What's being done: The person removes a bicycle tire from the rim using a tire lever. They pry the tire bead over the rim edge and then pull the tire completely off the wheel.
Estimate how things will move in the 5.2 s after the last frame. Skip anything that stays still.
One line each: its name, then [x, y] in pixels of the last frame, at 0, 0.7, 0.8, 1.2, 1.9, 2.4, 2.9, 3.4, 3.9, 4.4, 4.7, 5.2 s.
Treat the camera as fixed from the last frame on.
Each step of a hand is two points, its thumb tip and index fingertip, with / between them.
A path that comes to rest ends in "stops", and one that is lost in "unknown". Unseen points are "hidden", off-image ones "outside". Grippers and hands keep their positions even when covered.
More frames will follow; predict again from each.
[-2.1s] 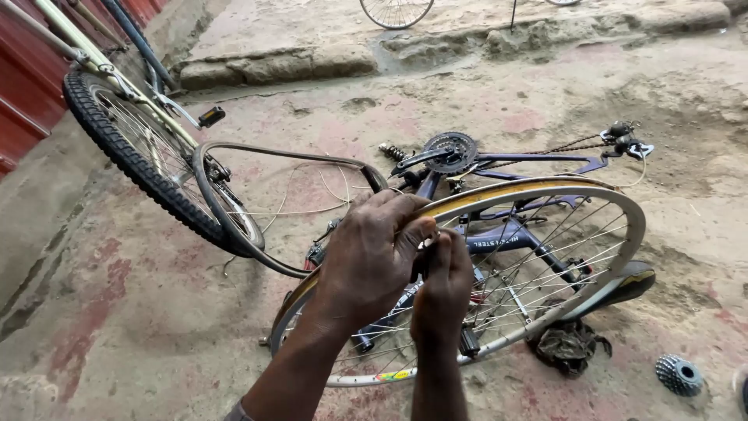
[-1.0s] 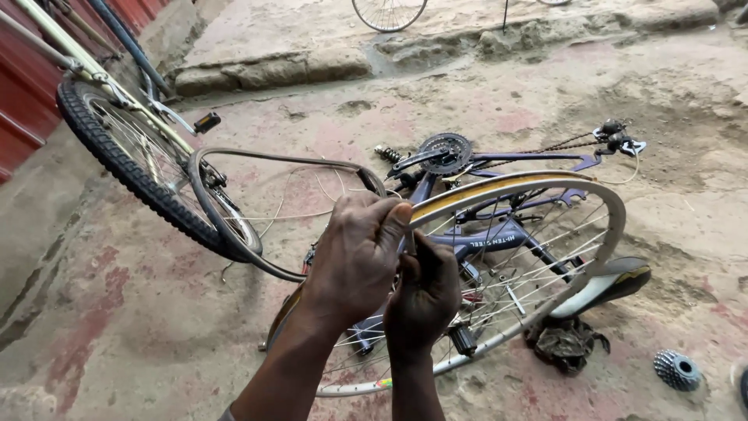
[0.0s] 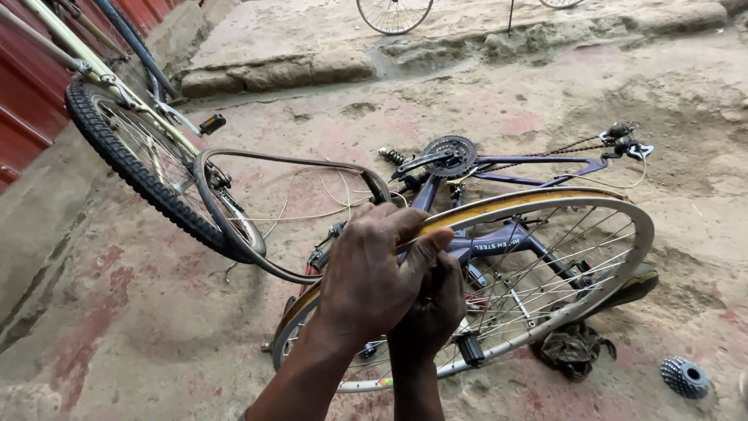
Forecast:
silver spoked bicycle wheel with yellow rim tape: [463, 290] [460, 289] [458, 289] [454, 290] [445, 293] [429, 298] [456, 294] stops
small round metal spoke wrench: hidden [422, 253] [418, 253] [415, 254] [411, 257] [421, 260] [416, 249] [412, 242] [409, 240] [412, 239] [413, 246] [413, 256]
left hand: [454, 233]/[429, 232] [428, 224]/[422, 231] [422, 223]/[415, 237] [426, 236]/[402, 242] [426, 225]/[380, 248] [418, 234]/[406, 213] [402, 209]/[387, 246] [404, 219]/[408, 207] [403, 219]/[408, 207] [406, 220]/[411, 204] [420, 229]/[409, 216] [421, 227]/[399, 234]
right hand: [408, 257]/[414, 251] [436, 255]/[412, 246] [402, 267]/[409, 241] [422, 249]/[434, 234] [400, 271]/[416, 230] [406, 277]/[431, 242] [397, 267]/[422, 228] [398, 258]/[426, 224] [400, 253]/[411, 218] [416, 243]/[404, 231] [426, 231]/[399, 261] [400, 251]/[415, 236]

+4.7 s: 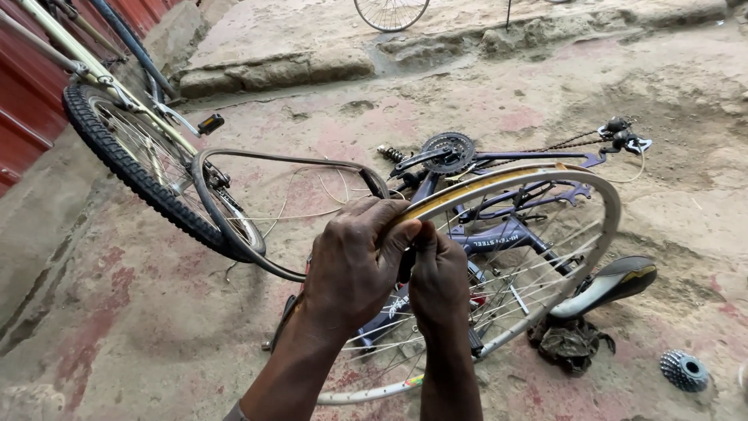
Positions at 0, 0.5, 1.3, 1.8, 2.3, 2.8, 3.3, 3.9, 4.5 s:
silver spoked bicycle wheel with yellow rim tape: [452, 284] [448, 286] [469, 287] [479, 291] [475, 287] [475, 290] [471, 286] [490, 297] [484, 295]
small round metal spoke wrench: [410, 240] [411, 251] hidden hidden [425, 256] hidden hidden hidden hidden
left hand: [417, 222]/[406, 210] [417, 221]/[397, 228] [414, 268]/[416, 222] [454, 260]/[412, 252] [429, 277]/[434, 218] [457, 255]/[417, 244] [449, 244]/[422, 236] [446, 265]/[428, 241] [431, 279]/[451, 228]
right hand: [423, 225]/[397, 256] [398, 246]/[413, 230] [422, 231]/[401, 264] [447, 268]/[433, 250] [447, 238]/[411, 247] [452, 253]/[420, 242] [450, 251]/[416, 248] [428, 265]/[417, 270] [434, 247]/[410, 262]

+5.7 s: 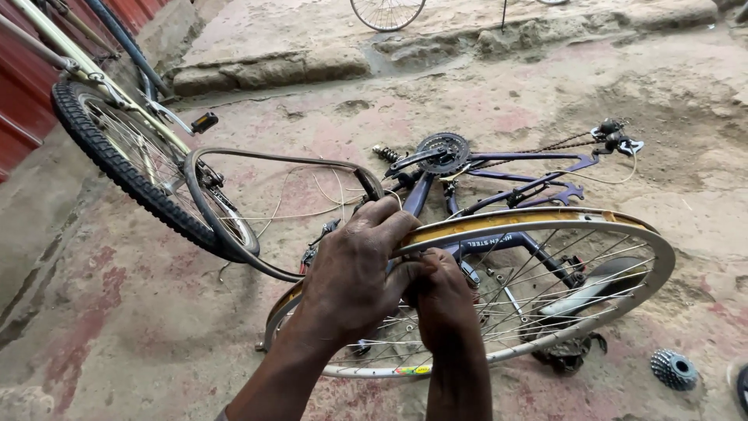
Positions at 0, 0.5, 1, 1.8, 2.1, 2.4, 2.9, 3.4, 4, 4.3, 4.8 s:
silver spoked bicycle wheel with yellow rim tape: [470, 292] [466, 289] [466, 292] [467, 288] [460, 289] [461, 289] [473, 294] [461, 295] [457, 290] stops
left hand: [433, 263]/[408, 242] [421, 261]/[423, 217] [448, 247]/[404, 246] [420, 240]/[407, 229] [427, 235]/[399, 240] [445, 247]/[422, 217] [428, 250]/[419, 232] [461, 248]/[407, 240] [421, 241]/[421, 216] [429, 234]/[411, 237] [427, 227]/[418, 209]
right hand: [413, 257]/[400, 275] [425, 238]/[396, 251] [443, 262]/[407, 246] [422, 262]/[432, 241] [409, 262]/[415, 250] [428, 254]/[403, 255] [420, 270]/[426, 253] [441, 269]/[410, 270] [421, 242]/[401, 253] [416, 264]/[416, 247] [423, 245]/[417, 234]

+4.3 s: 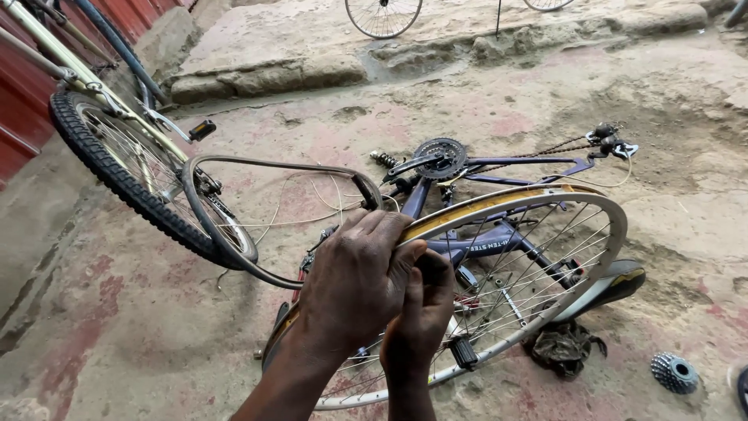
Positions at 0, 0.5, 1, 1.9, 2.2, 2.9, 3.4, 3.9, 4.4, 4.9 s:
silver spoked bicycle wheel with yellow rim tape: [446, 296] [446, 295] [440, 294] [437, 299] [433, 299] [433, 301] [436, 298] [431, 299] [427, 300] [425, 300]
small round metal spoke wrench: hidden hidden [407, 254] [426, 263] [432, 267] hidden hidden hidden [394, 246] [407, 245]
left hand: [422, 240]/[405, 243] [420, 234]/[411, 216] [400, 229]/[406, 210] [411, 236]/[407, 223] [407, 234]/[408, 218] [403, 232]/[400, 215] [405, 229]/[398, 219] [409, 229]/[390, 210] [390, 221]/[380, 206] [364, 231]/[366, 217]
right hand: [411, 271]/[410, 254] [417, 252]/[411, 241] [421, 262]/[389, 246] [397, 259]/[400, 248] [416, 256]/[423, 250] [407, 253]/[409, 248] [393, 258]/[398, 247] [400, 244]/[404, 235] [379, 263]/[393, 226] [388, 260]/[413, 229]

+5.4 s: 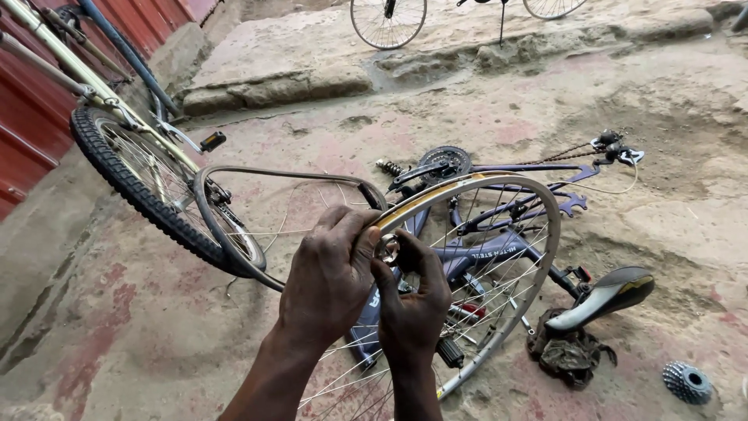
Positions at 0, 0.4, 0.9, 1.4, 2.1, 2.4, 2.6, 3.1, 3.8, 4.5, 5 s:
left hand: [374, 230]/[382, 217] [376, 234]/[381, 217] [376, 234]/[382, 217] [382, 245]/[384, 229] [396, 271]/[391, 221] [400, 253]/[379, 243] [406, 253]/[380, 243] [397, 250]/[409, 219] [400, 248]/[405, 219] [406, 282]/[408, 221] [407, 258]/[383, 254]
right hand: [369, 266]/[397, 233] [381, 259]/[392, 232] [387, 259]/[386, 237] [373, 276]/[400, 243] [401, 245]/[387, 284] [384, 279]/[410, 250] [392, 273]/[399, 266] [408, 246]/[386, 274] [420, 251]/[391, 279] [423, 252]/[403, 286] [393, 279]/[409, 260]

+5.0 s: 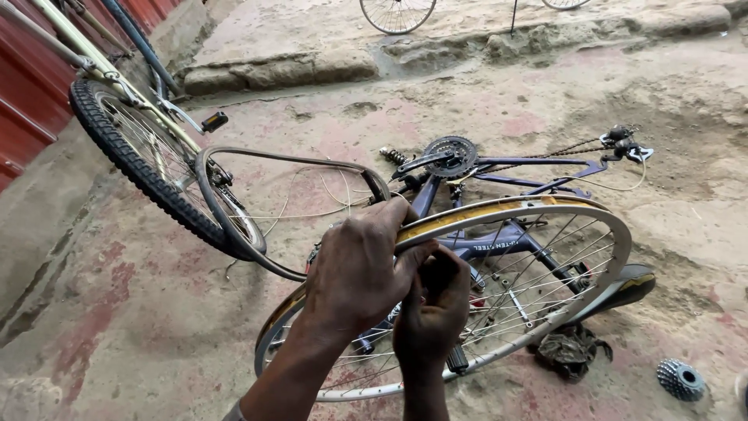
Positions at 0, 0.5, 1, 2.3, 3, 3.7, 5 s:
left hand: [427, 247]/[402, 241] [434, 280]/[441, 226] [434, 250]/[417, 236] [430, 275]/[437, 223] [444, 245]/[433, 224] [448, 244]/[416, 234] [421, 237]/[415, 232]
right hand: [409, 267]/[426, 248] [442, 248]/[417, 280] [416, 263]/[424, 259] [438, 244]/[417, 278] [439, 254]/[407, 265] [415, 255]/[415, 258] [448, 243]/[412, 269]

